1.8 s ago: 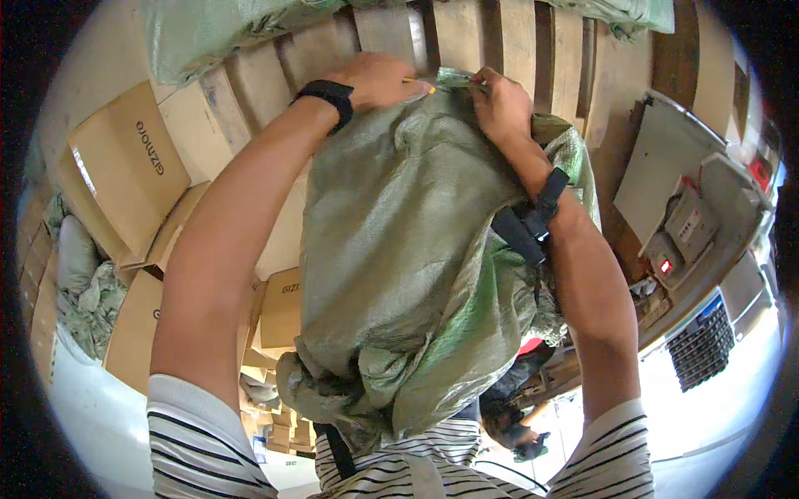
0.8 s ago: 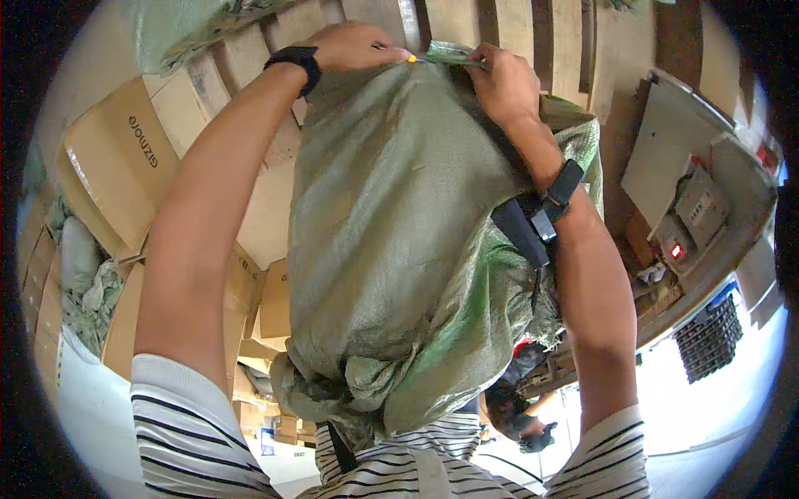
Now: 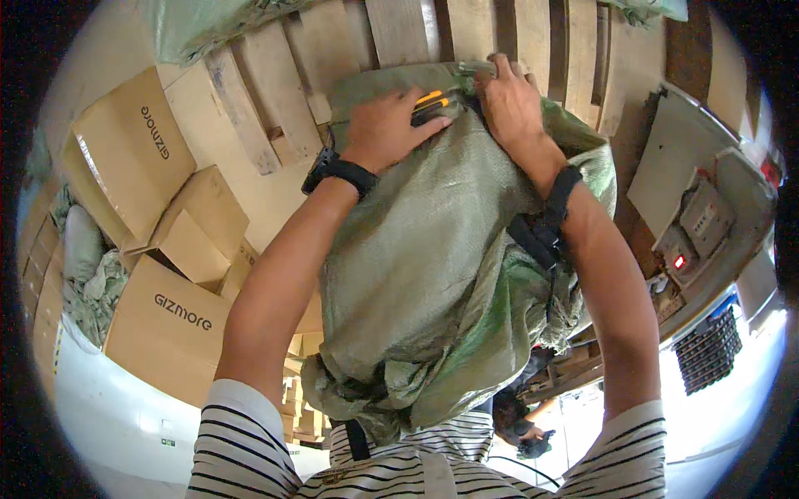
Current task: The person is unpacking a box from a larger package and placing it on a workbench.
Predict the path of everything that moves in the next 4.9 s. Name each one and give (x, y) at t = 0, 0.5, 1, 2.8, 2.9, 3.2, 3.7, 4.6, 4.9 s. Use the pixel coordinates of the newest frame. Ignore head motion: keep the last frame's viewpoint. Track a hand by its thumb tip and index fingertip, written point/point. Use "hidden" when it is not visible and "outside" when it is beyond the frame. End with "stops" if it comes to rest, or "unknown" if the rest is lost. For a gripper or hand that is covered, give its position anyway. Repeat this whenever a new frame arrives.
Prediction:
green woven sack: (443, 249) (441, 254) (436, 250) (452, 239) (452, 244) (482, 224) (475, 224) (468, 227) (427, 208)
yellow and black utility knife: (431, 106) (426, 120) (436, 80) (365, 196) (343, 204) (333, 158) (160, 116) (238, 265) (246, 309)
left hand: (448, 124)/(422, 95) (434, 132)/(408, 116) (448, 90)/(419, 86) (388, 226)/(349, 198) (372, 232)/(334, 196) (313, 219)/(297, 158) (208, 127)/(204, 132) (289, 271)/(274, 262) (281, 305)/(274, 300)
right hand: (482, 80)/(482, 69) (488, 89)/(495, 84) (481, 82)/(487, 83) (576, 183)/(568, 184) (593, 182)/(582, 179) (644, 264)/(700, 215) (575, 363)/(584, 350) (619, 203)/(618, 194) (548, 314)/(567, 299)

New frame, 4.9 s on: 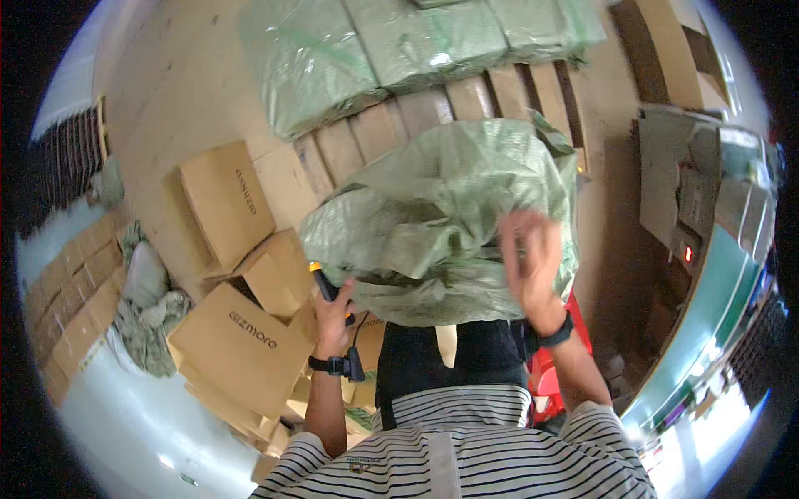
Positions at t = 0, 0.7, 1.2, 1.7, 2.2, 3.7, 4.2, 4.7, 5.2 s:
green woven sack: (443, 222) (421, 252) (426, 243) (426, 249) (397, 248) (416, 262) (426, 274) (432, 272) (431, 270)
yellow and black utility knife: (325, 284) (348, 290) (370, 305) (375, 309) (391, 313) (411, 399) (393, 354) (375, 361) (395, 288)
left hand: (350, 283)/(345, 282) (381, 308)/(374, 291) (386, 311)/(391, 304) (399, 321)/(399, 309) (405, 323)/(385, 313) (416, 405)/(420, 385) (390, 367)/(389, 349) (378, 374)/(375, 361) (402, 297)/(386, 282)
right hand: (498, 238)/(505, 225) (405, 371)/(401, 351) (458, 290)/(459, 264) (545, 121)/(557, 119) (430, 311)/(438, 292) (420, 356)/(422, 355) (425, 365)/(426, 376) (432, 400)/(436, 401) (411, 398)/(419, 390)

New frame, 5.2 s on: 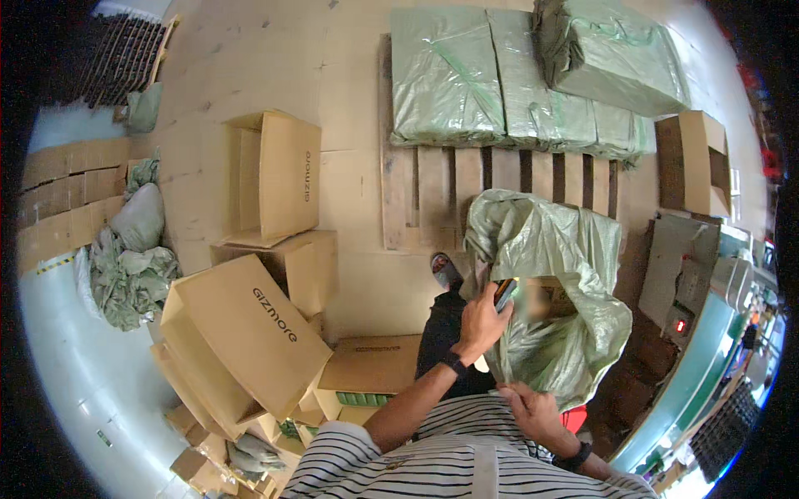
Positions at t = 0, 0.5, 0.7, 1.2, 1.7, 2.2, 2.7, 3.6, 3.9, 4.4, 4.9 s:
green woven sack: (549, 281) (533, 277) (537, 275) (536, 261) (535, 255) (578, 241) (527, 292) (548, 213) (552, 200) (519, 201) (492, 215)
yellow and black utility knife: (504, 294) (410, 197) (433, 206) (439, 291) (372, 310) (488, 232) (436, 241) (444, 295) (429, 310) (458, 315) (442, 317)
sealed Gizmore cardboard box: (544, 299) (544, 299) (544, 299) (544, 299) (544, 299) (544, 299) (544, 299) (544, 299) (544, 299) (562, 265) (539, 269)
left hand: (511, 302)/(494, 289) (420, 195)/(418, 190) (441, 204)/(436, 193) (451, 296)/(433, 296) (378, 315)/(379, 315) (498, 245)/(489, 213) (441, 238)/(441, 246) (472, 292)/(465, 287) (447, 306)/(447, 311) (478, 308)/(464, 308) (459, 320)/(459, 320)
right hand: (508, 395)/(507, 391) (528, 447)/(522, 441) (561, 401)/(563, 387) (579, 341)/(583, 340) (543, 312)/(553, 296) (627, 237)/(645, 224) (597, 258)/(589, 272) (529, 316)/(534, 322) (584, 300)/(568, 312) (592, 294)/(575, 294) (560, 302)/(553, 297)

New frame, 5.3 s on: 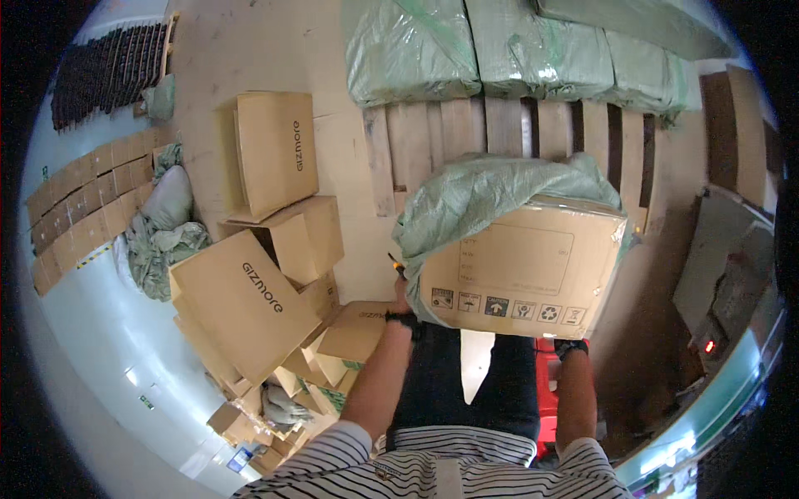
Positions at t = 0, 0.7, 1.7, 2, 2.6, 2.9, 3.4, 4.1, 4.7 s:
green woven sack: (481, 200) (490, 200) (499, 177) (499, 168) (502, 179) (510, 188) (506, 187) (514, 186) (514, 186)
yellow and black utility knife: (399, 268) (417, 305) (411, 289) (422, 284) (418, 279) (415, 285) (420, 284) (454, 258) (669, 382)
sealed Gizmore cardboard box: (518, 271) (383, 245) (512, 250) (515, 256) (506, 248) (516, 254) (517, 250) (549, 266) (628, 316)
left hand: (422, 266)/(426, 262) (430, 305)/(432, 296) (414, 284)/(419, 288) (428, 283)/(434, 280) (428, 278)/(434, 282) (428, 282)/(434, 288) (427, 281)/(432, 282) (456, 262)/(457, 242) (654, 407)/(659, 382)
right hand: (575, 300)/(571, 293) (410, 210)/(419, 177) (605, 260)/(624, 254) (603, 260)/(617, 252) (608, 261)/(620, 261) (622, 269)/(630, 271) (613, 265)/(619, 265) (562, 263)/(575, 251) (649, 404)/(642, 397)

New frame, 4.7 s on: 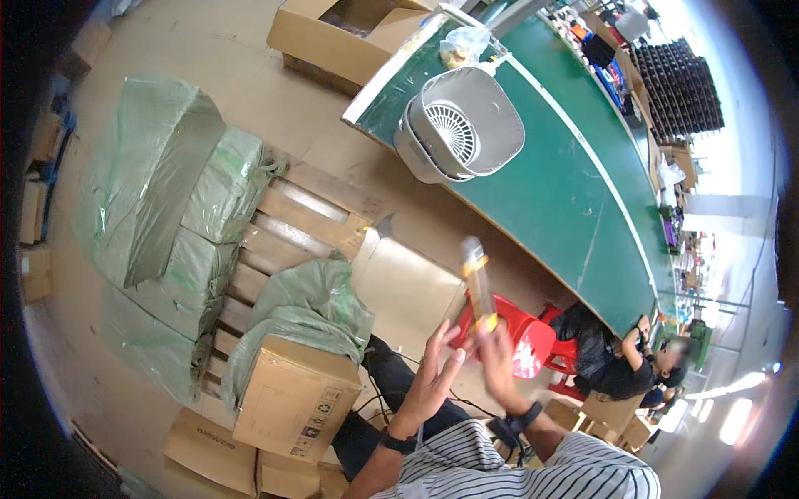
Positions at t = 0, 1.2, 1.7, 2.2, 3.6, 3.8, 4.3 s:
sealed Gizmore cardboard box: (297, 399) (261, 418) (240, 459) (257, 429) (268, 414) (258, 434) (259, 422)
left hand: (453, 355)/(444, 328) (253, 417)/(242, 416) (237, 454)/(241, 447) (239, 458)/(242, 450) (233, 448)/(241, 437) (228, 454)/(236, 443) (225, 432)/(233, 421)
right hand: (481, 328)/(475, 329) (313, 322)/(316, 332) (283, 380)/(296, 370) (270, 305)/(301, 294) (344, 326)/(341, 321) (339, 343)/(340, 343) (364, 333)/(363, 340)

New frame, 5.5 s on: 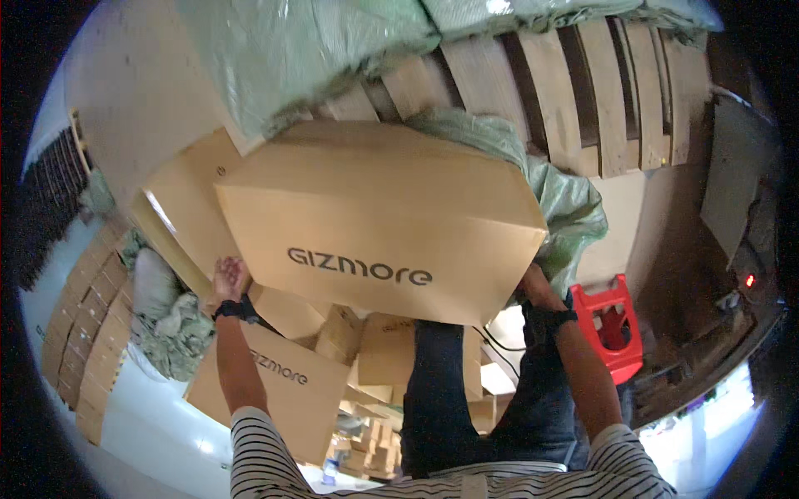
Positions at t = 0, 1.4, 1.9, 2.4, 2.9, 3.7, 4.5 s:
green woven sack: (549, 187) (549, 187) (549, 187) (549, 187) (480, 122) (467, 118) (467, 118)
sealed Gizmore cardboard box: (381, 222) (375, 191) (297, 247) (395, 217) (396, 225) (401, 231) (400, 263)
left hand: (225, 256)/(236, 253) (349, 189)/(350, 181) (443, 312)/(442, 306) (459, 270)/(455, 254) (467, 261)/(464, 254) (470, 273)/(465, 265) (481, 349)/(476, 334)
right hand: (514, 259)/(509, 258) (288, 271)/(266, 263) (303, 267)/(273, 259) (601, 175)/(589, 169) (505, 145)/(509, 137) (470, 141)/(482, 139) (522, 252)/(522, 234)

